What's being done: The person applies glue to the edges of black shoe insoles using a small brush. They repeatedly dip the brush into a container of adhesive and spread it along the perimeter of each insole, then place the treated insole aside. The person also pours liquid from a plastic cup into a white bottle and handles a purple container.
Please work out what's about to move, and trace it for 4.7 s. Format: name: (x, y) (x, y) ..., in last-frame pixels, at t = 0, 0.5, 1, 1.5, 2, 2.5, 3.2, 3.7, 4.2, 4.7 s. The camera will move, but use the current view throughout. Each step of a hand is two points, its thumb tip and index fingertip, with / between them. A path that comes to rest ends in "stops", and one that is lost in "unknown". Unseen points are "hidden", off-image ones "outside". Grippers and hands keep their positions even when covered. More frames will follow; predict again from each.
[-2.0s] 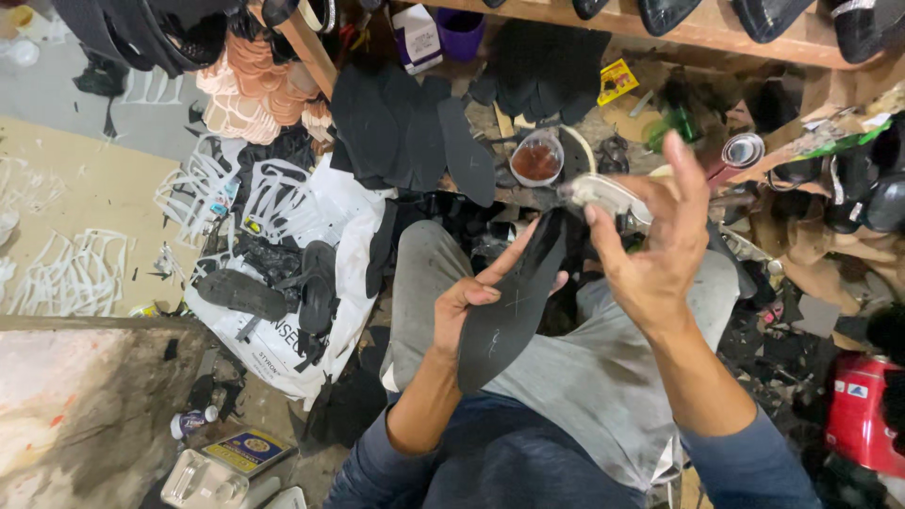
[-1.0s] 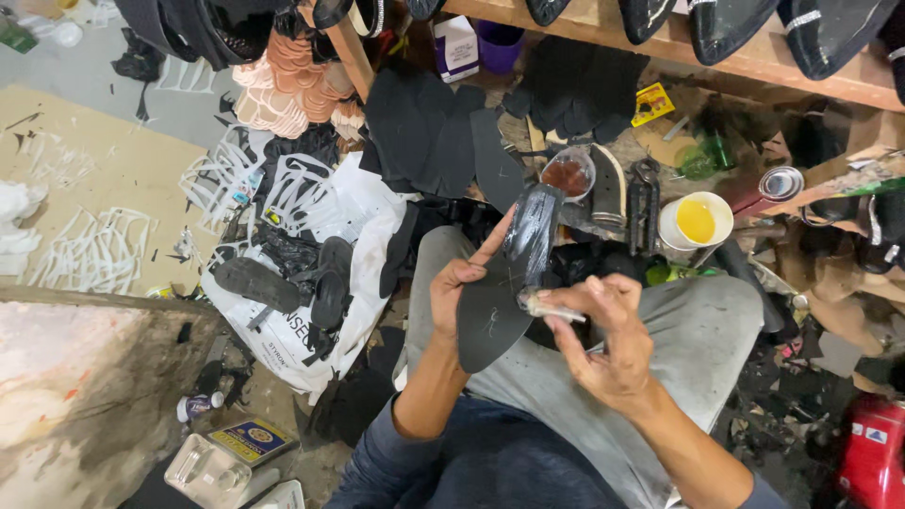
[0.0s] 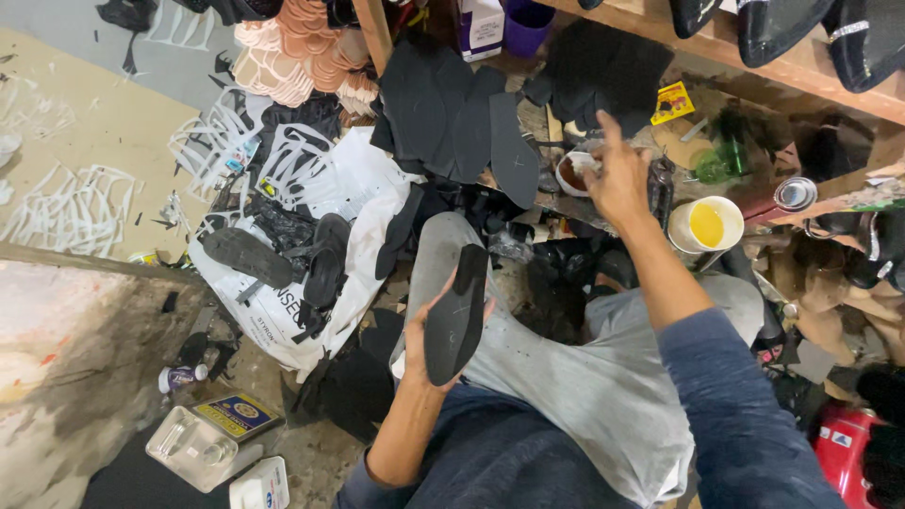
black insole: (455, 318) (531, 276) (546, 288) (532, 252) (542, 261) (530, 265) (525, 268) (393, 258) hidden hidden
small white glue brush: (583, 167) (562, 249) (575, 269) (545, 343) (587, 263) (537, 314) (579, 243) (581, 287) (640, 308) (661, 313)
left hand: (441, 302)/(463, 266) (519, 243)/(548, 205) (533, 247)/(561, 215) (503, 225)/(546, 192) (514, 240)/(556, 196) (496, 256)/(538, 211) (492, 266)/(526, 212) (357, 265)/(374, 227) (367, 231)/(369, 218) (408, 358)/(398, 334)
right hand: (583, 173)/(606, 110) (561, 258)/(633, 198) (570, 282)/(642, 229) (553, 347)/(617, 313) (567, 285)/(646, 245) (544, 307)/(589, 275) (578, 256)/(653, 214) (572, 300)/(655, 253) (626, 322)/(700, 287) (649, 323)/(721, 297)

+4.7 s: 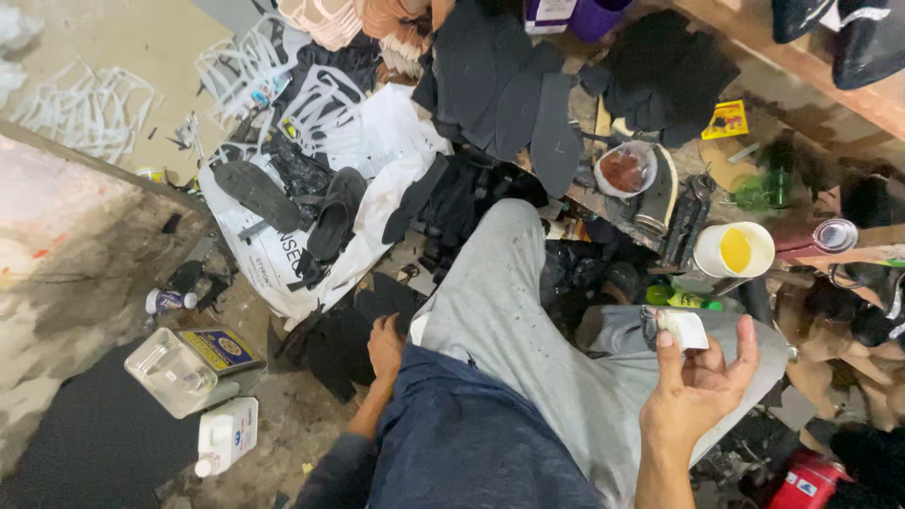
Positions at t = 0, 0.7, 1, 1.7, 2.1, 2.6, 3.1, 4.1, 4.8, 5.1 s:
black insole: (553, 134) (566, 131) (532, 196) (508, 238) (582, 247) (591, 281) (580, 290) (581, 278) (493, 262) (481, 268)
small white glue brush: (676, 328) (661, 317) (666, 222) (655, 152) (610, 220) (703, 197) (689, 228) (675, 242) (656, 156) (632, 159)
left hand: (402, 326)/(396, 301) (573, 152)/(538, 104) (515, 197)/(529, 158) (491, 208)/(532, 179) (564, 219)/(615, 179) (571, 263)/(632, 211) (553, 263)/(622, 216) (557, 253)/(622, 202) (468, 235)/(501, 198) (461, 242)/(493, 213)
right hand: (662, 336)/(742, 324) (651, 323)/(725, 303) (657, 235)/(727, 202) (648, 169)/(712, 117) (601, 237)/(686, 180) (679, 211)/(802, 163) (683, 239)/(800, 205) (666, 257)/(763, 226) (654, 168)/(716, 114) (633, 169)/(671, 113)

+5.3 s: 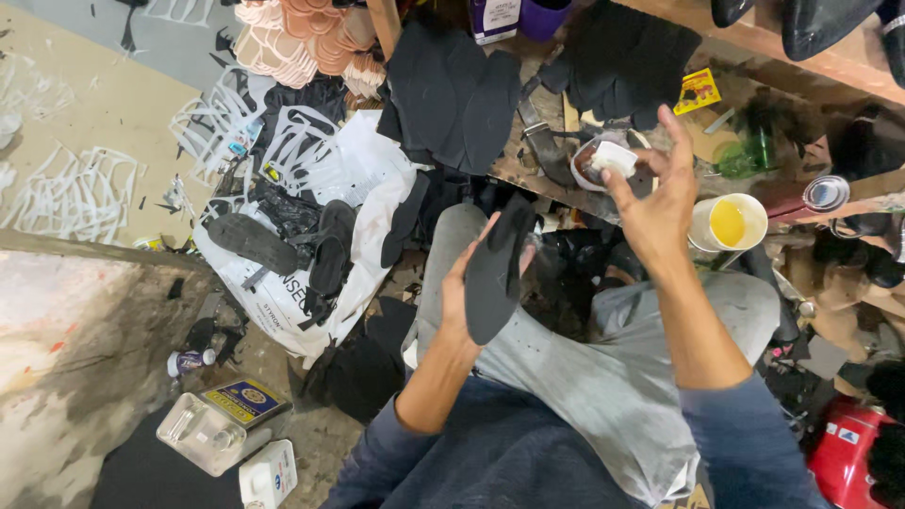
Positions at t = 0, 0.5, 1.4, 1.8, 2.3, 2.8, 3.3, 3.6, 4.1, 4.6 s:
black insole: (496, 271) (560, 272) (536, 232) (554, 252) (561, 284) (562, 261) (525, 246) (531, 263) (421, 293) (409, 201)
small white glue brush: (609, 160) (608, 239) (590, 325) (576, 307) (626, 245) (549, 298) (534, 344) (547, 317) (619, 288) (645, 299)
left hand: (476, 244)/(499, 214) (550, 239)/(581, 207) (497, 219)/(540, 184) (523, 236)/(571, 199) (537, 243)/(587, 210) (478, 224)/(582, 208) (494, 231)/(532, 183) (501, 250)/(548, 201) (379, 286)/(404, 261) (384, 232)/(379, 216)
right hand: (610, 176)/(671, 112) (594, 248)/(670, 185) (574, 340)/(639, 322) (582, 296)/(636, 260) (605, 252)/(687, 208) (550, 305)/(598, 256) (539, 335)/(581, 294) (553, 312)/(594, 276) (614, 298)/(671, 262) (634, 309)/(697, 274)

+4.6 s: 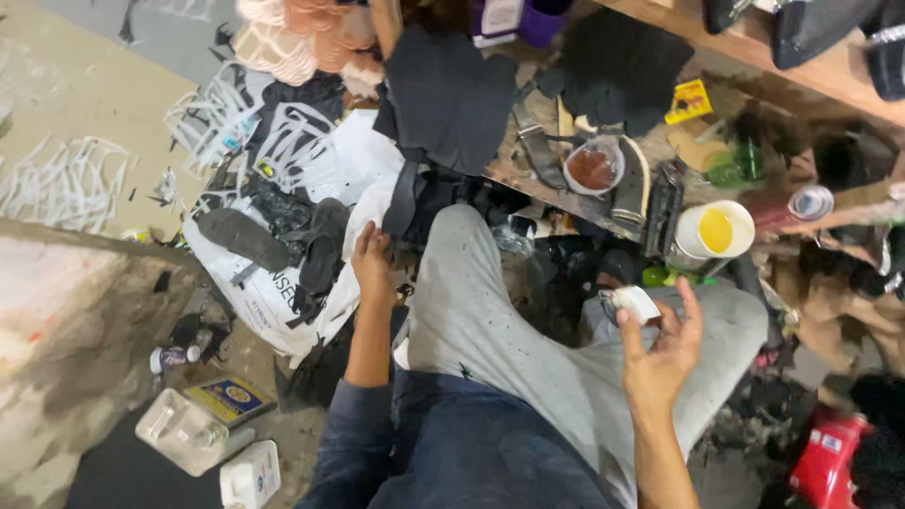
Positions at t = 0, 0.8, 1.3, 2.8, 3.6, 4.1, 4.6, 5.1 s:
small white glue brush: (631, 303) (670, 139) (665, 153) (671, 155) (671, 155) (671, 155) hidden hidden
clear plastic cup: (594, 167) (594, 167) (594, 167) (595, 165) (595, 168) (628, 163) (736, 174) (737, 157)
white plastic bottle: (250, 476) (250, 476) (250, 476) (237, 476) (269, 487) (455, 247) (617, 190) (619, 189)
white bottle cap: outside outside outside hidden hidden (459, 226) (655, 144) (664, 137)
left hand: (375, 230)/(371, 215) (382, 298)/(384, 277) (479, 261)/(482, 236) (232, 468)/(216, 465) (252, 465)/(224, 470) (447, 270)/(425, 245) (632, 172)/(622, 145) (655, 159)/(663, 116)
right hand: (620, 313)/(682, 280) (657, 153)/(703, 108) (676, 156)/(698, 112) (583, 180)/(650, 129) (578, 185)/(652, 130) (598, 184)/(688, 117) (684, 185)/(814, 144) (686, 178)/(814, 111)

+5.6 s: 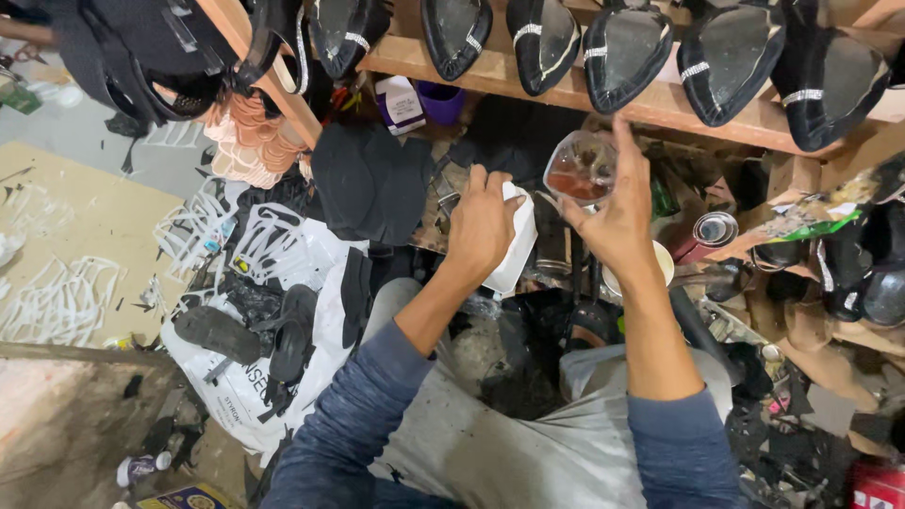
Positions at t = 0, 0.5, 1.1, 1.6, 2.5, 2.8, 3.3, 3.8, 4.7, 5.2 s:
clear plastic cup: (583, 168) (574, 165) (564, 165) (558, 165) (540, 167) (532, 169) (530, 168) (529, 166) (521, 156) (561, 181)
white bottle cap: (509, 191) (506, 192) (507, 192) (496, 189) (486, 173) (487, 174) (486, 174) (484, 173) (484, 175) (506, 195)
left hand: (522, 197)/(505, 180) (524, 194)/(497, 182) (523, 197)/(496, 178) (514, 190)/(486, 178) (494, 173)/(479, 168) (495, 174)/(480, 169) (492, 175)/(480, 169) (491, 177)/(478, 167) (494, 181)/(479, 159) (520, 201)/(511, 176)
right hand: (563, 202)/(620, 117) (553, 198)/(615, 116) (545, 196)/(596, 124) (541, 196)/(588, 126) (535, 201)/(558, 127) (540, 205)/(544, 133) (540, 202)/(536, 135) (544, 204)/(531, 135) (515, 195)/(503, 145) (543, 208)/(589, 138)

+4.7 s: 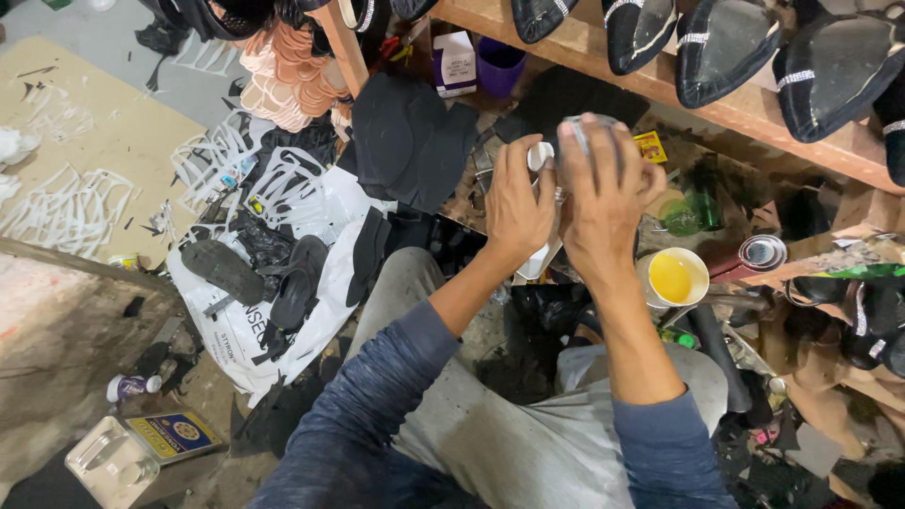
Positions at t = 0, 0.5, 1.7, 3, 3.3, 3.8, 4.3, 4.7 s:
clear plastic cup: (587, 141) (618, 176) (630, 173) (623, 190) (621, 187) (614, 184) (614, 183) (608, 175)
white bottle cap: (540, 156) (558, 181) (564, 182) (553, 176) (552, 171) (556, 187) stops
left hand: (550, 163)/(538, 137) (572, 190)/(568, 162) (579, 188)/(579, 164) (569, 185)/(566, 162) (568, 183)/(558, 160) (563, 189)/(578, 171) (561, 201)/(574, 164) (545, 219)/(511, 208)
right hand: (568, 182)/(572, 126) (591, 201)/(660, 135) (603, 194)/(674, 137) (603, 211)/(659, 149) (600, 204)/(656, 145) (591, 204)/(651, 145) (589, 202)/(647, 142) (588, 194)/(648, 134)

